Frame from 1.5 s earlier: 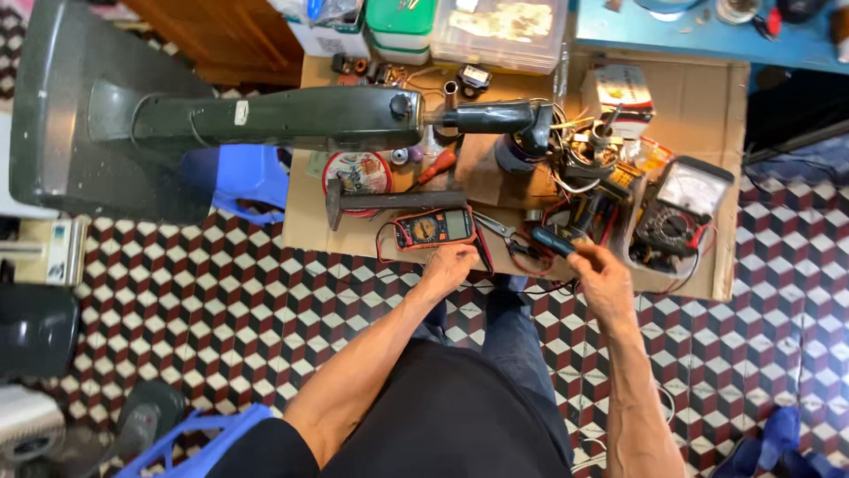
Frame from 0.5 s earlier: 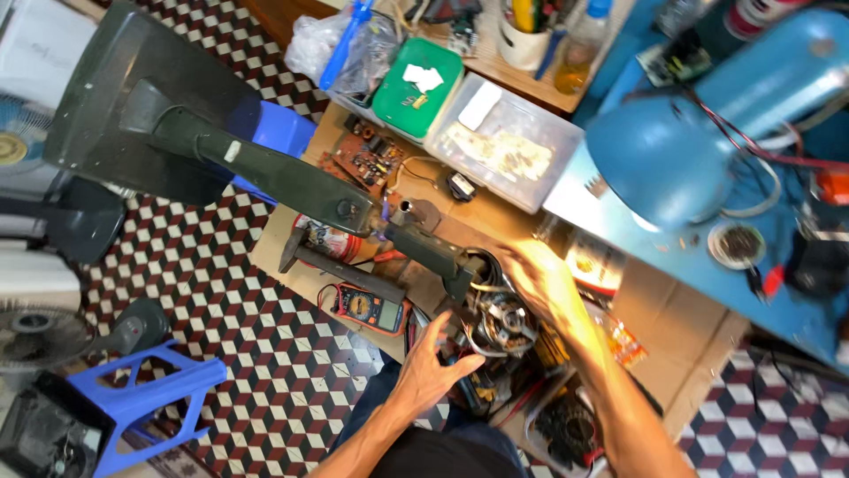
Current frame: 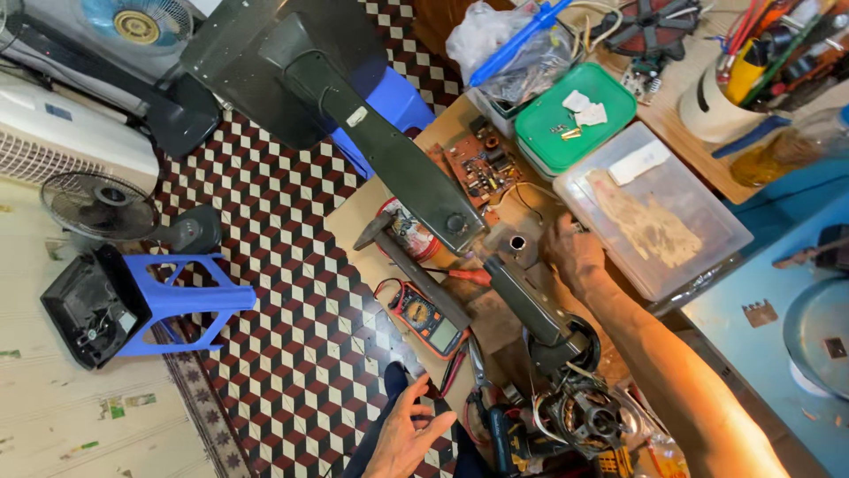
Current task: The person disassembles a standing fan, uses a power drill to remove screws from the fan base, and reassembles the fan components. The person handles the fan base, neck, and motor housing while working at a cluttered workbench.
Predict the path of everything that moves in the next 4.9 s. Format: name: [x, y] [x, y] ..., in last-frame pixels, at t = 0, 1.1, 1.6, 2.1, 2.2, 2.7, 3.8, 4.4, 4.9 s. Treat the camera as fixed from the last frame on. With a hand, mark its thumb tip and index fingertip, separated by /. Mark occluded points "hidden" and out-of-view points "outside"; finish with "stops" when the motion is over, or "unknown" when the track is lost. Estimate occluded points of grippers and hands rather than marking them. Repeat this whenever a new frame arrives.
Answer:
dark green standing fan: [374, 139] [374, 139] [374, 139] [375, 146] [380, 155] [383, 169] [376, 166] stops
black headlamp with white label: [573, 228] [352, 247] [310, 173] [330, 86] [333, 84] [322, 80] [307, 127] [284, 116] [284, 117]
left hand: [452, 410]/[424, 374] [339, 235]/[373, 236] [313, 180]/[337, 180] [364, 177]/[399, 124] [367, 181]/[405, 134] [366, 182]/[403, 148] stops
right hand: [563, 250]/[556, 233] [360, 283]/[412, 267] [314, 180]/[355, 168] [339, 126]/[373, 102] [341, 127]/[375, 105] [320, 124]/[357, 103] [303, 163]/[335, 146] [280, 151]/[310, 129] [273, 151]/[308, 125]

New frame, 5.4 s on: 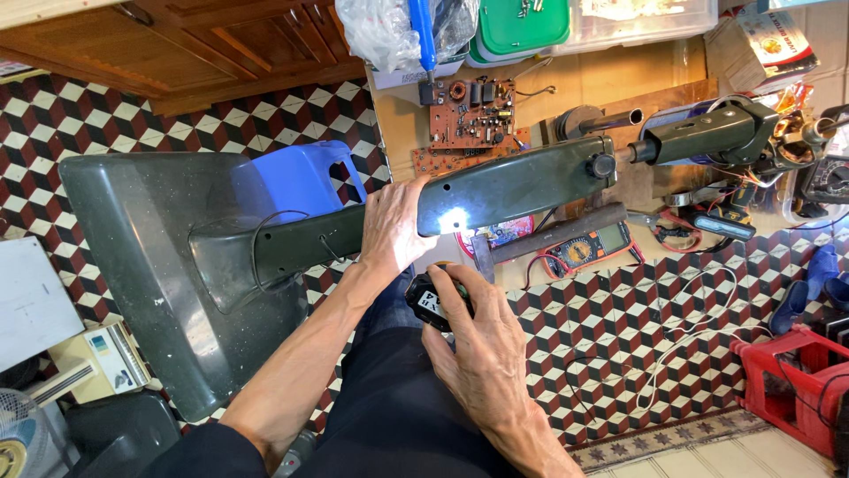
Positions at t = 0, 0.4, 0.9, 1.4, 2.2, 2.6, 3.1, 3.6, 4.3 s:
dark green standing fan: [418, 212] [412, 215] [392, 208] [394, 207] [413, 206] [406, 235] [377, 260] [346, 251] [406, 230]
black headlamp with white label: [435, 297] [427, 300] [658, 253] [620, 182] hidden hidden hidden hidden hidden
left hand: [433, 236]/[425, 178] [428, 233]/[418, 179] [409, 234]/[397, 175] [400, 279]/[354, 252] [269, 212]/[300, 235] [275, 233]/[301, 242] [246, 292]/[275, 255] [252, 301]/[266, 228] [240, 262]/[289, 240]
right hand: [432, 329]/[435, 270] [421, 332]/[428, 274] [644, 251]/[671, 243] [618, 188]/[645, 174] [688, 112]/[677, 117] [712, 156]/[703, 157] [782, 160]/[779, 149] [773, 220]/[785, 179] [754, 211]/[757, 156]

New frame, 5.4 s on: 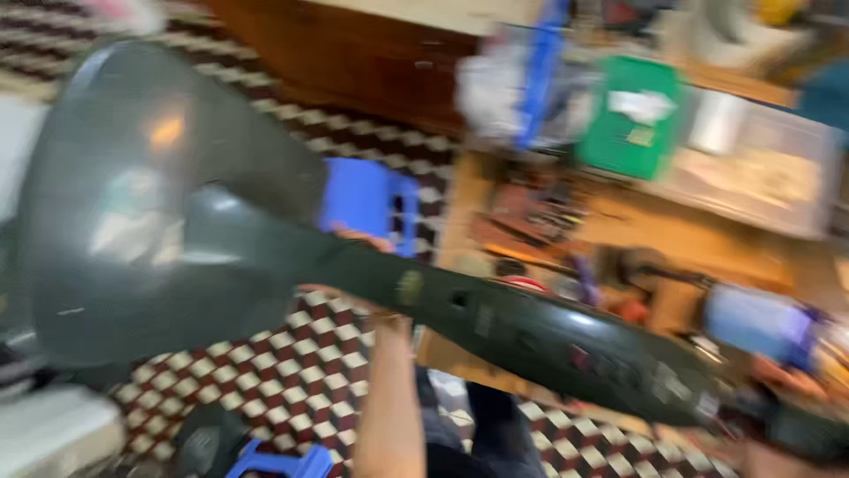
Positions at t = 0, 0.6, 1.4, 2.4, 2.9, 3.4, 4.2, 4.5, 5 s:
dark green standing fan: [451, 303] [389, 302] [384, 305] [494, 307] [650, 306] [598, 307] [429, 300] [422, 302] [419, 308]
blue tin can: [759, 325] [759, 325] [759, 325] [759, 325] [677, 247] [647, 256] [597, 261] stops
left hand: [269, 290]/[302, 260] [271, 287]/[304, 264] [261, 286]/[295, 263] [408, 256]/[407, 286] [704, 231]/[675, 229] [656, 235]/[674, 216] [419, 325]/[428, 264] [424, 321]/[432, 262] [429, 327]/[435, 262]
right hand: [740, 368]/[704, 344] [700, 327]/[694, 338] [677, 317]/[663, 308] [671, 327]/[661, 305] [697, 323]/[680, 298] [681, 297]/[668, 278] [631, 274]/[616, 285] [639, 279]/[622, 290] [642, 280]/[622, 291]

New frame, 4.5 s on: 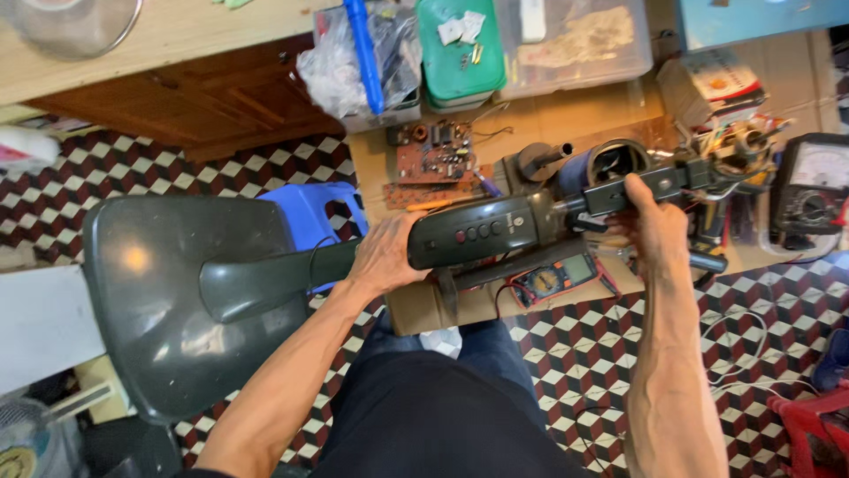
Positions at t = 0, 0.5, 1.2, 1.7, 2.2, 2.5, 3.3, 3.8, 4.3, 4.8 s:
dark green standing fan: [409, 248] [412, 251] [408, 247] [399, 247] [383, 253] [378, 249] [382, 245] [389, 247] [448, 227] [455, 226]
left hand: [429, 269]/[422, 214] [435, 273]/[424, 213] [512, 259]/[504, 195] [505, 269]/[477, 194] [409, 278]/[391, 223] [398, 276]/[385, 222] [494, 260]/[485, 198] [489, 252]/[490, 194] [508, 247]/[510, 189] [502, 244]/[504, 185]
right hand: [634, 181]/[624, 199] [639, 182]/[625, 200] [557, 219]/[555, 209] [549, 227]/[559, 222] [509, 238]/[520, 226] [532, 245]/[532, 224] [536, 222]/[533, 214] [536, 223]/[537, 214] [576, 299]/[566, 301] [637, 284]/[635, 284]

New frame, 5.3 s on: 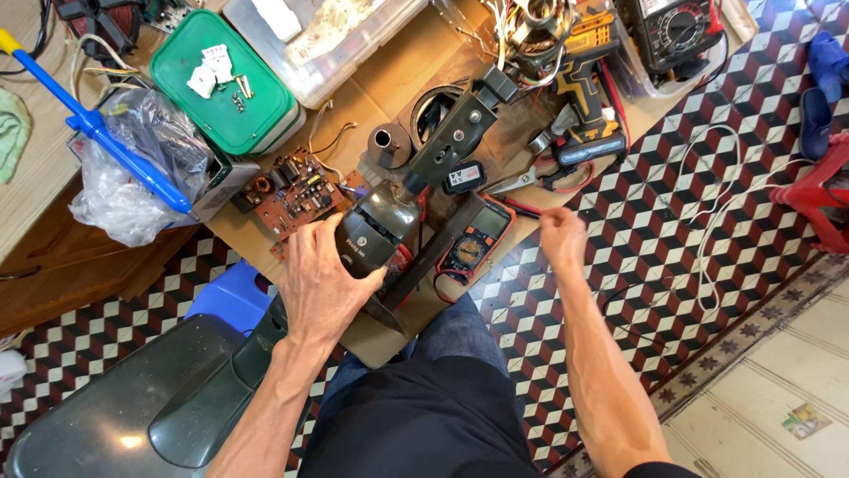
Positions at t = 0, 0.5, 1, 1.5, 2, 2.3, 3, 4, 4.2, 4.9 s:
dark green standing fan: [312, 289] [300, 316] [285, 329] [276, 337] [292, 318] [302, 314] [296, 316] [298, 313] [297, 315] [292, 322]
red-handled screwdriver: hidden hidden hidden [441, 203] [517, 305] [524, 301] [510, 284] [497, 264] [494, 290] [513, 299]
left hand: [380, 269]/[337, 217] [378, 269]/[339, 215] [371, 291]/[329, 237] [366, 285]/[321, 234] [384, 278]/[339, 223] [386, 279]/[343, 223] [387, 282]/[342, 221] [385, 282]/[340, 225] [382, 280]/[336, 224] [378, 280]/[328, 228]
right hand: [548, 214]/[547, 213] [461, 254]/[455, 247] [424, 223]/[427, 214] [427, 208]/[442, 201] [534, 313]/[561, 298] [538, 316]/[571, 294] [528, 298]/[555, 276] [510, 274]/[486, 257] [503, 309]/[484, 284] [512, 306]/[513, 289]

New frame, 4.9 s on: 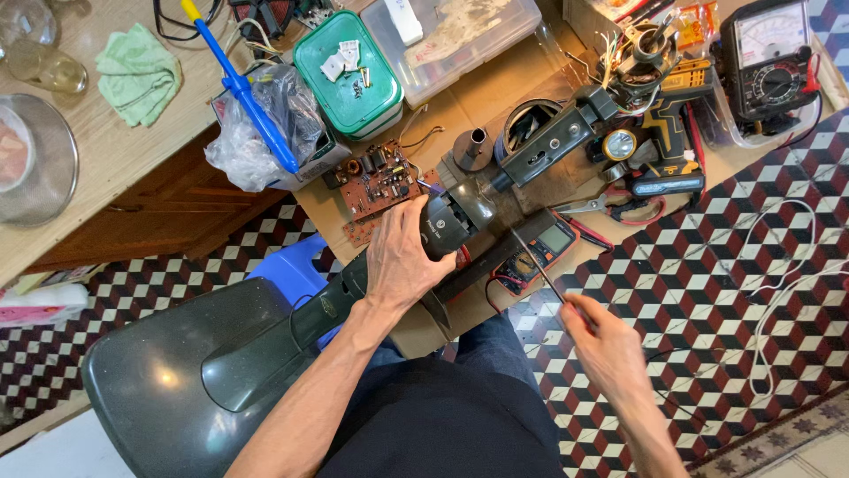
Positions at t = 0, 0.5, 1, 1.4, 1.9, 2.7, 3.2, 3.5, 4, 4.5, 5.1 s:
dark green standing fan: [369, 272] [341, 303] [355, 299] [357, 296] [366, 295] [367, 299] [352, 308] [357, 294] [368, 281] [357, 297] [349, 295]
red-handled screwdriver: [568, 305] [452, 288] hidden hidden hidden hidden hidden hidden hidden hidden hidden
left hand: [451, 254]/[421, 197] [451, 266]/[408, 210] [380, 316]/[322, 270] [379, 313]/[339, 272] [387, 318]/[349, 273] [391, 316]/[349, 272] [392, 315]/[340, 272] [394, 304]/[351, 259] [392, 285]/[354, 253] [396, 304]/[337, 265] [399, 316]/[355, 299]
right hand: [566, 311]/[568, 298] [455, 239]/[467, 223] [460, 206]/[478, 209] [467, 217]/[484, 221] [471, 216]/[491, 219] [464, 225]/[484, 232] [413, 320]/[371, 257] [416, 312]/[363, 259] [431, 291]/[368, 248] [439, 296]/[379, 249] [448, 277]/[401, 228]

